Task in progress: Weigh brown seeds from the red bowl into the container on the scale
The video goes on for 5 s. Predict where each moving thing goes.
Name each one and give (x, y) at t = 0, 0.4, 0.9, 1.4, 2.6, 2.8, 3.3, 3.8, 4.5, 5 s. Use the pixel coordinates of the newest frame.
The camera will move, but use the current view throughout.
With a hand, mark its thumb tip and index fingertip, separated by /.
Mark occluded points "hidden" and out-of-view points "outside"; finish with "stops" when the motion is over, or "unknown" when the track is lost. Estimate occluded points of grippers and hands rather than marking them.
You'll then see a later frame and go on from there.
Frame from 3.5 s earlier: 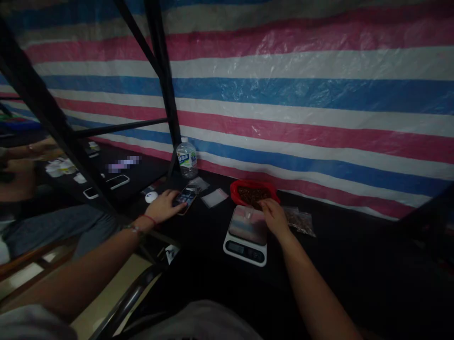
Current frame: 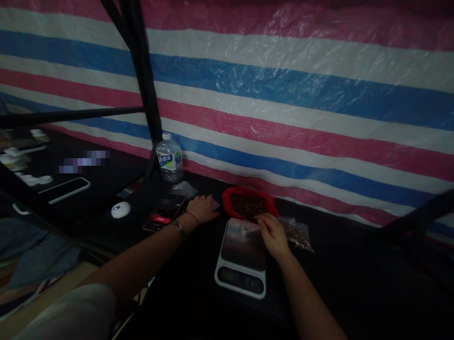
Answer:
small clear cup: (245, 230) (245, 230) (245, 230) (245, 230) (245, 228) (242, 225) (239, 206) (244, 204) (241, 203) (239, 201)
left hand: (220, 214)/(212, 198) (213, 215)/(212, 198) (245, 244)/(253, 217) (168, 209)/(159, 203) (246, 239)/(253, 223) (241, 232)/(250, 221) (239, 211)/(243, 197) (243, 206)/(246, 200) (244, 208)/(246, 197) (240, 205)/(241, 195)
right hand: (260, 220)/(253, 220) (259, 221)/(252, 221) (256, 215)/(247, 210) (243, 204)/(240, 198) (246, 212)/(242, 200) (247, 211)/(241, 202) (250, 207)/(244, 206) (248, 200)/(243, 197) (245, 200)/(243, 198) (252, 199)/(245, 199)

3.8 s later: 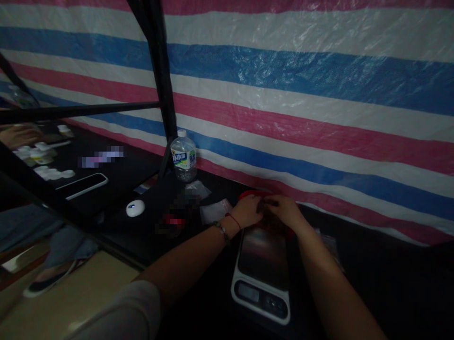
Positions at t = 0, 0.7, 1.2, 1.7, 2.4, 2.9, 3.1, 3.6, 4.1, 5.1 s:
small clear cup: (261, 208) (258, 208) (256, 205) (256, 207) (257, 209) (257, 209) (257, 209) (257, 208) (255, 207) (263, 250)
left hand: (261, 211)/(265, 205) (262, 213)/(265, 201) (258, 210)/(259, 198) (258, 209)/(258, 198) (259, 215)/(262, 204) (260, 214)/(264, 204) (260, 214)/(265, 202) (260, 213)/(261, 201) (259, 212)/(259, 203) (263, 262)/(282, 241)
right hand: (267, 205)/(261, 201) (263, 205)/(261, 202) (272, 204)/(263, 204) (269, 224)/(266, 214) (267, 206)/(261, 202) (266, 207)/(258, 202) (266, 206)/(258, 201) (266, 202)/(260, 198) (266, 204)/(261, 203) (279, 201)/(272, 201)

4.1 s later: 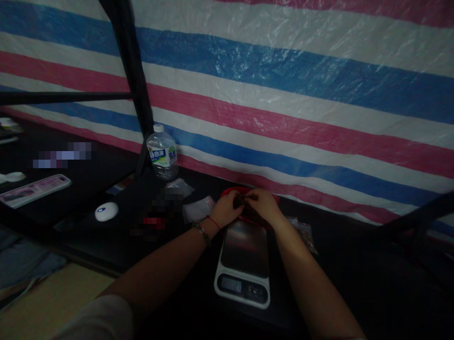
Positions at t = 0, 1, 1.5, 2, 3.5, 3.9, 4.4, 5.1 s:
small clear cup: (238, 202) (245, 243) stops
small clear zip bag: (199, 209) (199, 209) (211, 205) (210, 202) (244, 201) (242, 201) (241, 198) (235, 201)
left hand: (242, 207)/(241, 198) (245, 255)/(262, 232) (218, 215)/(213, 194) (216, 210)/(214, 189) (245, 212)/(244, 214) (236, 205)/(235, 211) (242, 207)/(241, 212) (240, 210)/(241, 192)
right hand: (248, 199)/(244, 198) (260, 195)/(254, 195) (260, 196)/(255, 198) (255, 203)/(252, 203) (243, 207)/(246, 215) (247, 206)/(251, 215) (245, 205)/(237, 204) (250, 222)/(248, 213)

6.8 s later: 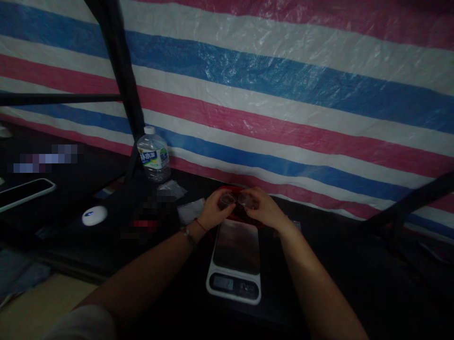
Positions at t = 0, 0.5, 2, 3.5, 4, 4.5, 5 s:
small clear cup: (245, 200) (237, 227) (235, 231) (227, 205) stops
small clear zip bag: (226, 200) (213, 191) (213, 192) hidden hidden hidden hidden
left hand: (233, 205)/(231, 194) (219, 192)/(215, 184) (216, 195)/(215, 185) (230, 210)/(232, 204) (229, 210)/(231, 204) (232, 209)/(233, 203) (231, 207)/(230, 201)
right hand: (249, 210)/(240, 194) (237, 237)/(228, 215) (241, 210)/(233, 206) (238, 214)/(233, 206) (241, 209)/(235, 207) (235, 202)/(230, 197) (238, 205)/(233, 200)

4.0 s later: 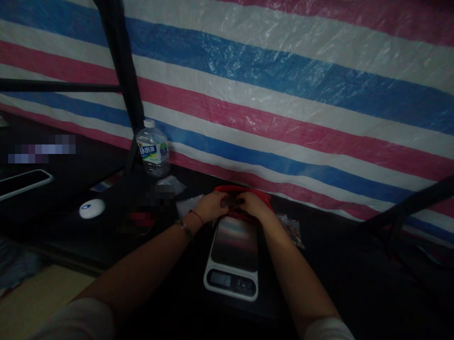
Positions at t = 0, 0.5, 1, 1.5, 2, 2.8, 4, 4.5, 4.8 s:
small clear cup: (226, 202) (228, 201) (227, 199) (227, 199) (228, 199) hidden (228, 198) (230, 205) (234, 228)
right hand: (240, 206)/(234, 204) (234, 199)/(230, 193) (238, 201)/(232, 197) (241, 200)/(234, 199) (237, 195)/(227, 188) (239, 196)/(233, 195) (235, 194)/(229, 192) (245, 186)/(237, 185) (244, 190)/(236, 189)

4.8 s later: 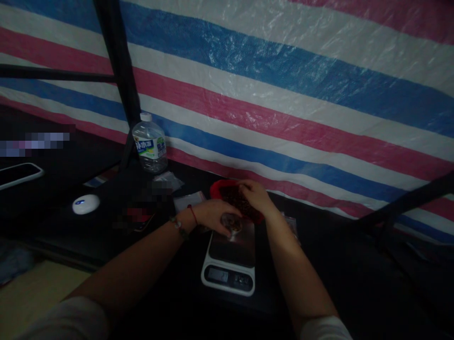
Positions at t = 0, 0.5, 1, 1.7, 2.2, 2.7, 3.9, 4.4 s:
small clear zip bag: hidden (210, 194) (223, 190) (231, 200) (228, 201) (222, 194) (220, 198) (220, 198)
left hand: (230, 232)/(240, 218) (211, 198)/(215, 199) (222, 197)/(227, 175) (229, 208)/(237, 184) (232, 210)/(236, 192) (226, 203)/(227, 193) (221, 204)/(223, 201) (222, 204)/(223, 201)
right hand: (242, 187)/(234, 186) (232, 209)/(221, 212) (229, 193)/(222, 192) (229, 207)/(227, 204) (230, 199)/(228, 202) (242, 211)/(235, 204) (242, 211)/(235, 204) (244, 204)/(238, 202)

